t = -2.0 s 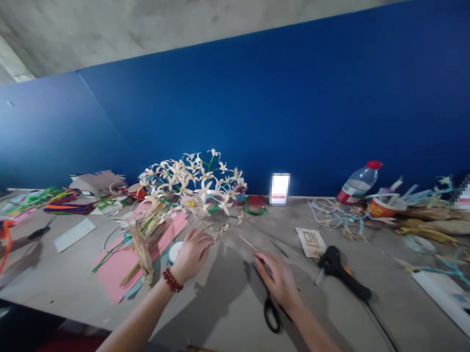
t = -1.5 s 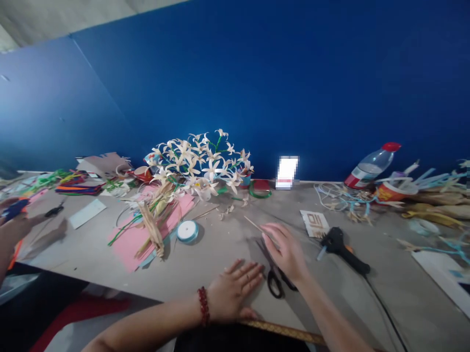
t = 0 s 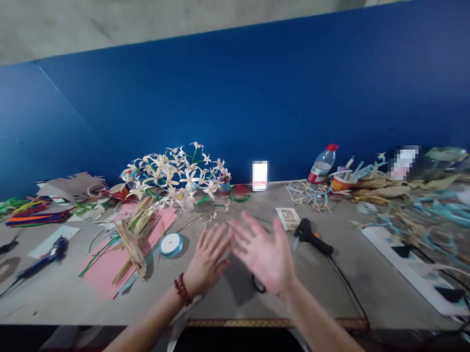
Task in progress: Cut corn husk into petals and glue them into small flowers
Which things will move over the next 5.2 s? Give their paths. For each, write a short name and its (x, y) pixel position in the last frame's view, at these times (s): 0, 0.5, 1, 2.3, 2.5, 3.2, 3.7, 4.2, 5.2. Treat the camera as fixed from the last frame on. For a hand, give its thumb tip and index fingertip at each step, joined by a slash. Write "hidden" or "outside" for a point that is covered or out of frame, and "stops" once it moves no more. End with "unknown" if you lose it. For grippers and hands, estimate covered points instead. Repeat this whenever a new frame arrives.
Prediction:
thin green flower stem: hidden hidden hidden hidden hidden hidden (232, 241) (218, 253) (228, 269)
left hand: (237, 262)/(240, 237) (261, 284)/(268, 245) (241, 255)/(256, 240) (207, 216)/(207, 219) (211, 223)/(212, 224) (224, 235)/(228, 227) (229, 242)/(233, 244) (218, 255)/(222, 254) (226, 272)/(232, 270)
right hand: (240, 235)/(231, 216) (248, 226)/(238, 223) (238, 266)/(231, 241) (250, 242)/(248, 241) (251, 243)/(249, 243) (244, 234)/(240, 235) (237, 242)/(234, 240) (231, 247)/(229, 241) unknown

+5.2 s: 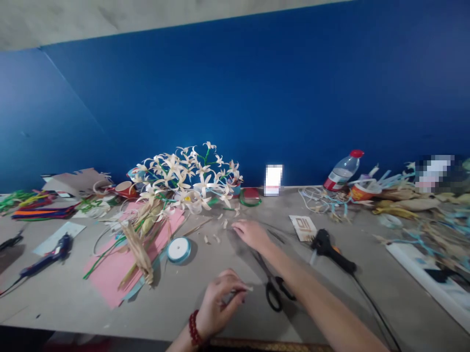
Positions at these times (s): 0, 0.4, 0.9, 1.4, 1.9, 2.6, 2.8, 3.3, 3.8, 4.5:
black hot glue gun: (328, 248) (328, 248) (326, 243) (330, 243) (328, 246) (398, 255) (376, 258) (316, 271) (289, 280) (286, 278)
thin green flower stem: (245, 289) (228, 274) (244, 266) (236, 260) (283, 235) (301, 237) (294, 230) (259, 248) (251, 253) (251, 253)
left hand: (242, 293)/(249, 292) (231, 274)/(234, 273) (246, 266)/(243, 268) (236, 262)/(234, 262) (284, 241)/(288, 242) (303, 238)/(305, 240) (297, 231)/(296, 235) (260, 250)/(256, 256) (252, 253)/(249, 258) (253, 253)/(249, 260)

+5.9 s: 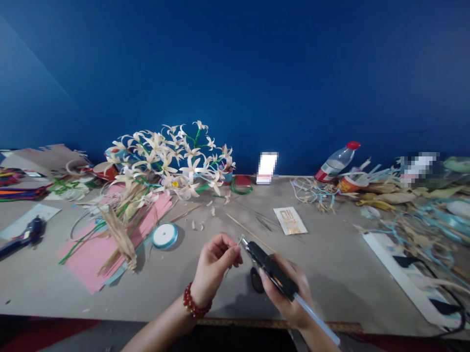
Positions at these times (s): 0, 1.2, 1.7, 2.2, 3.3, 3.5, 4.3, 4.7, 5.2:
black hot glue gun: (270, 269) (289, 249) (314, 239) (293, 243) stops
thin green flower stem: (238, 244) (214, 256) (218, 258) (208, 255) (218, 250) (221, 250) (225, 250) stops
small corn husk petal: (201, 227) (201, 227) (201, 227) (201, 227) (229, 236) (236, 245) stops
left hand: (240, 244)/(236, 252) (216, 254)/(213, 260) (218, 257)/(216, 260) (209, 255)/(207, 259) (218, 248)/(215, 252) (222, 250)/(220, 254) (226, 249)/(224, 254) stops
right hand: (263, 272)/(265, 276) (299, 262)/(293, 249) (319, 252)/(315, 240) (286, 237)/(285, 230) (226, 239)/(230, 236) (231, 244)/(234, 241) (234, 243)/(234, 244) (235, 243)/(235, 243) (234, 244)/(236, 239)

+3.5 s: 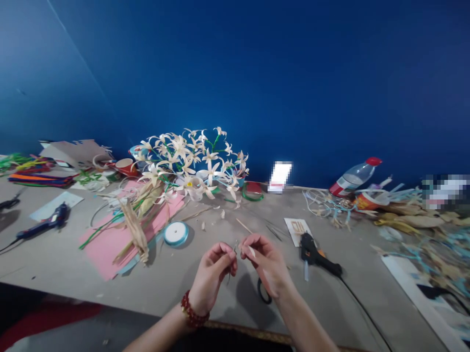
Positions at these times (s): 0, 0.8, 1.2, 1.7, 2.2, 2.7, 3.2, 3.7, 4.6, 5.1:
thin green flower stem: (234, 253) (238, 254) (239, 254) (240, 254) (240, 255) (240, 255) (240, 257) (237, 255) (198, 253) (208, 253)
small corn husk petal: (249, 250) (249, 252) (248, 251) (250, 249) (251, 250) (250, 248) (248, 248) (234, 242) (196, 242) (207, 240)
small corn husk petal: (203, 226) (203, 226) (203, 226) (203, 226) (203, 226) (203, 226) (203, 226) (203, 226) (204, 226) (227, 241)
left hand: (235, 253)/(232, 257) (240, 253)/(237, 258) (241, 254)/(237, 259) (242, 254)/(238, 259) (243, 254)/(238, 260) (243, 254)/(239, 261) (243, 254)/(239, 261) (238, 254)/(238, 259) (198, 257)/(199, 257) (207, 254)/(208, 257)
right hand: (245, 248)/(247, 246) (248, 247)/(248, 248) (248, 247)/(248, 247) (248, 249)/(249, 244) (248, 248)/(249, 244) (248, 249)/(248, 244) (247, 247)/(246, 241) (251, 250)/(248, 245) (208, 226)/(204, 222) (232, 238)/(228, 238)

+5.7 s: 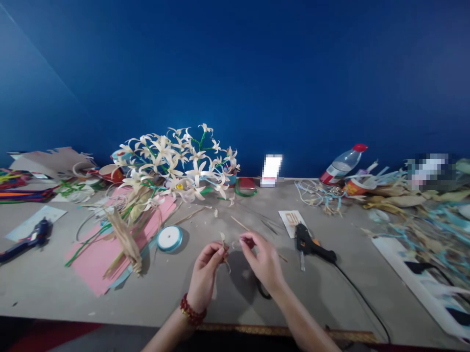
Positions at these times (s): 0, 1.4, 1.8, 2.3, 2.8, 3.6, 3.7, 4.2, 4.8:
black hot glue gun: (309, 243) (307, 241) (310, 241) (354, 227) (278, 271) (272, 270) (270, 271) stops
thin green flower stem: (224, 250) (234, 258) (232, 256) (235, 251) (242, 253) stops
small corn husk petal: (222, 238) (232, 244) (230, 243) (233, 237) (241, 236) (239, 237) stops
small corn husk petal: (236, 243) (241, 263) (238, 262) (240, 262) hidden hidden hidden hidden hidden
left hand: (223, 250)/(224, 250) (232, 258)/(233, 261) (230, 256)/(232, 259) (233, 251)/(235, 256) (241, 251)/(243, 256) stops
right hand: (243, 242)/(240, 239) (318, 253)/(309, 237) (321, 251)/(313, 238) (357, 231)/(337, 228) (270, 280)/(267, 275) (265, 276)/(265, 276) stops

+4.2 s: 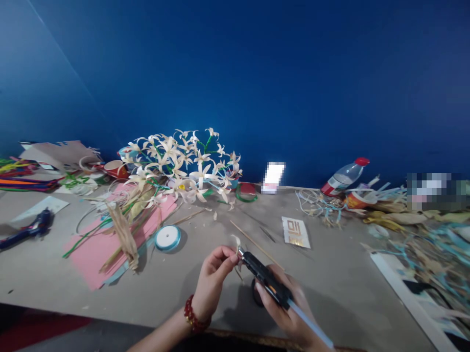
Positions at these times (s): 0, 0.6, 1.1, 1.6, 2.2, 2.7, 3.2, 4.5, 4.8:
black hot glue gun: (266, 279) (264, 278) (294, 261) (305, 258) stops
thin green flower stem: (237, 256) (236, 258) (219, 248) (226, 252) (232, 261) (233, 258) (241, 263) (242, 266) (243, 266)
small corn husk petal: (237, 242) (236, 242) (219, 234) (227, 239) (233, 246) (235, 243) (242, 245) stops
small corn husk petal: hidden hidden (226, 260) (231, 264) (242, 268) (254, 262) (249, 256) stops
left hand: (236, 255)/(237, 261) (236, 256)/(237, 262) (218, 247)/(219, 249) (224, 250)/(225, 256) (230, 261)/(230, 267) (233, 257)/(233, 265) (240, 262)/(239, 270) stops
right hand: (261, 283)/(261, 286) (260, 284)/(261, 286) (292, 269)/(292, 255) (307, 263)/(307, 253) (249, 268)/(243, 267) (258, 254)/(261, 261) (251, 257)/(252, 258) stops

